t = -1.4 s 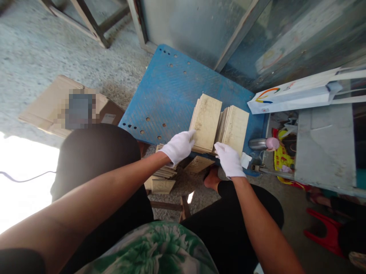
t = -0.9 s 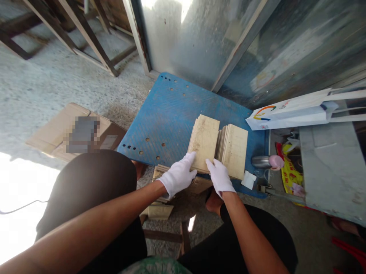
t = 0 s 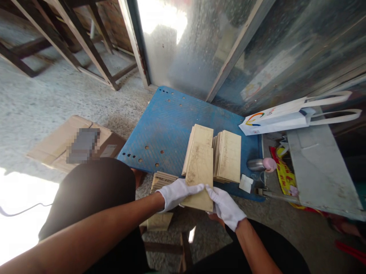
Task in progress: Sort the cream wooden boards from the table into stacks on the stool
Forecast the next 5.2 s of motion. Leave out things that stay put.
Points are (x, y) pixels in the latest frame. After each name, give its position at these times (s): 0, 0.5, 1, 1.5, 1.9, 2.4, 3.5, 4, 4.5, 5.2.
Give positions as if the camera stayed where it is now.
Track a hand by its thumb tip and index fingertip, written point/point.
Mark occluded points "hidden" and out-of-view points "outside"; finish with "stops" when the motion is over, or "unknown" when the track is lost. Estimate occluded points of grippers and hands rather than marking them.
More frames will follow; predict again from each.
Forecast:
cream wooden board: (199, 177) (195, 182) (203, 190) (212, 201) (203, 216) (196, 195) (195, 194) (198, 192) (198, 192) hidden
cream wooden board: (202, 139) (202, 139) (202, 139) (202, 139) (202, 139) (202, 139) (202, 139) (202, 139) (198, 150) (198, 169)
left hand: (207, 187)/(205, 186) (200, 169)/(200, 168) (203, 191)/(205, 189) (205, 210)/(211, 206) (196, 195)/(198, 189) (195, 187)/(194, 182) (192, 173)/(190, 168) (189, 174)/(189, 162) (196, 180)/(192, 165) (193, 195)/(193, 186)
right hand: (208, 185)/(202, 190) (202, 202)/(196, 199) (223, 177)/(239, 169) (215, 187)/(242, 180) (207, 200)/(235, 197) (195, 189)/(219, 186) (202, 187)/(212, 186) unknown

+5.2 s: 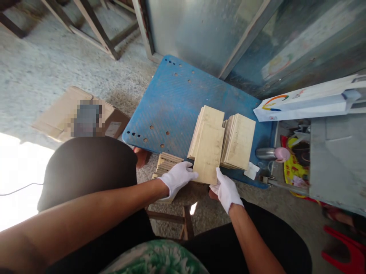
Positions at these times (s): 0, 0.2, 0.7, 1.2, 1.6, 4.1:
cream wooden board: (208, 155) (206, 155) (202, 167) (207, 182) (213, 198) (202, 178)
cream wooden board: (212, 119) (212, 119) (212, 119) (212, 119) (212, 119) (207, 140)
left hand: (199, 179)/(198, 170) (203, 169)/(203, 164) (212, 151)/(211, 146) (214, 189)/(216, 184) (210, 202)/(217, 192) (200, 171)/(195, 158)
right hand: (217, 169)/(213, 172) (208, 170)/(207, 170) (205, 193)/(201, 188) (223, 185)/(227, 167) (226, 205)/(225, 197) unknown

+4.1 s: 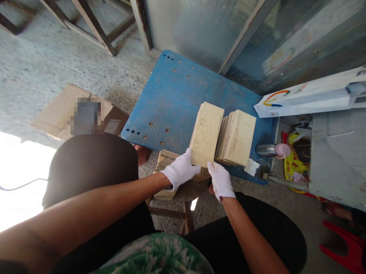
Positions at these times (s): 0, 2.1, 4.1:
cream wooden board: (206, 136) (209, 197) (201, 176)
left hand: (199, 168)/(195, 155) (181, 196)/(183, 190) (192, 160)/(190, 147)

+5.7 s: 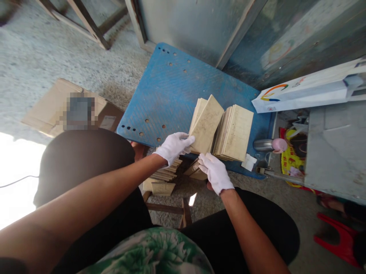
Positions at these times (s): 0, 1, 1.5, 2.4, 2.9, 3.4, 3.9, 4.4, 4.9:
cream wooden board: (205, 126) (204, 138) (187, 142) (204, 188) (200, 191) (185, 182) (187, 176) stops
cream wooden board: (200, 109) (200, 109) (200, 109) (200, 109) (200, 109) (200, 109) (200, 109) (200, 109) (201, 127)
left hand: (195, 139)/(192, 142) (196, 155)/(193, 163) (201, 137)/(201, 136) (198, 187)/(201, 184) (190, 175)/(189, 169) (186, 171)/(185, 167) (186, 172)/(184, 167) (193, 158)/(191, 143) (196, 156)/(194, 142)
right hand: (202, 156)/(201, 155) (210, 156)/(207, 154) (193, 171)/(190, 165) (223, 195)/(222, 187) (232, 193)/(234, 191) (201, 179)/(202, 180) (206, 169)/(205, 167) unknown

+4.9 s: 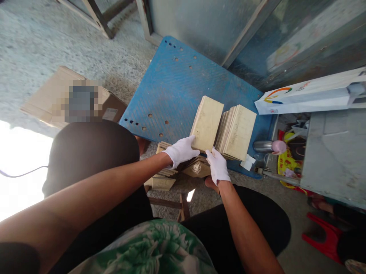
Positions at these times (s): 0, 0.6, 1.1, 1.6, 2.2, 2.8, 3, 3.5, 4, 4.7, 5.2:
cream wooden board: (208, 124) (207, 136) (204, 144) (201, 153) (218, 185) (197, 178) (196, 177) (198, 173) (201, 170) (203, 166) (203, 166)
left hand: (199, 153)/(197, 139) (197, 158)/(196, 154) (205, 144)/(202, 144) (211, 152)/(208, 148) (202, 187)/(207, 179) (189, 172)/(187, 167) (188, 172)/(187, 167) (188, 172)/(186, 168) (188, 175)/(187, 169) (184, 177)/(183, 170) (191, 223)/(190, 215)

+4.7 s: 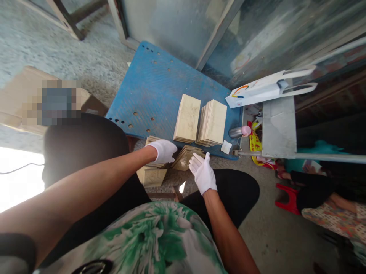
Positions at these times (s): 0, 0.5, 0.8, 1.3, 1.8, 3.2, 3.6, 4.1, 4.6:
left hand: (175, 160)/(173, 156) (185, 193)/(183, 189) (189, 188)/(186, 183) (207, 191)/(189, 195) (212, 189)/(200, 195) (211, 195)/(205, 198) (209, 207)/(206, 210) (209, 200)/(201, 199) (182, 175)/(173, 177)

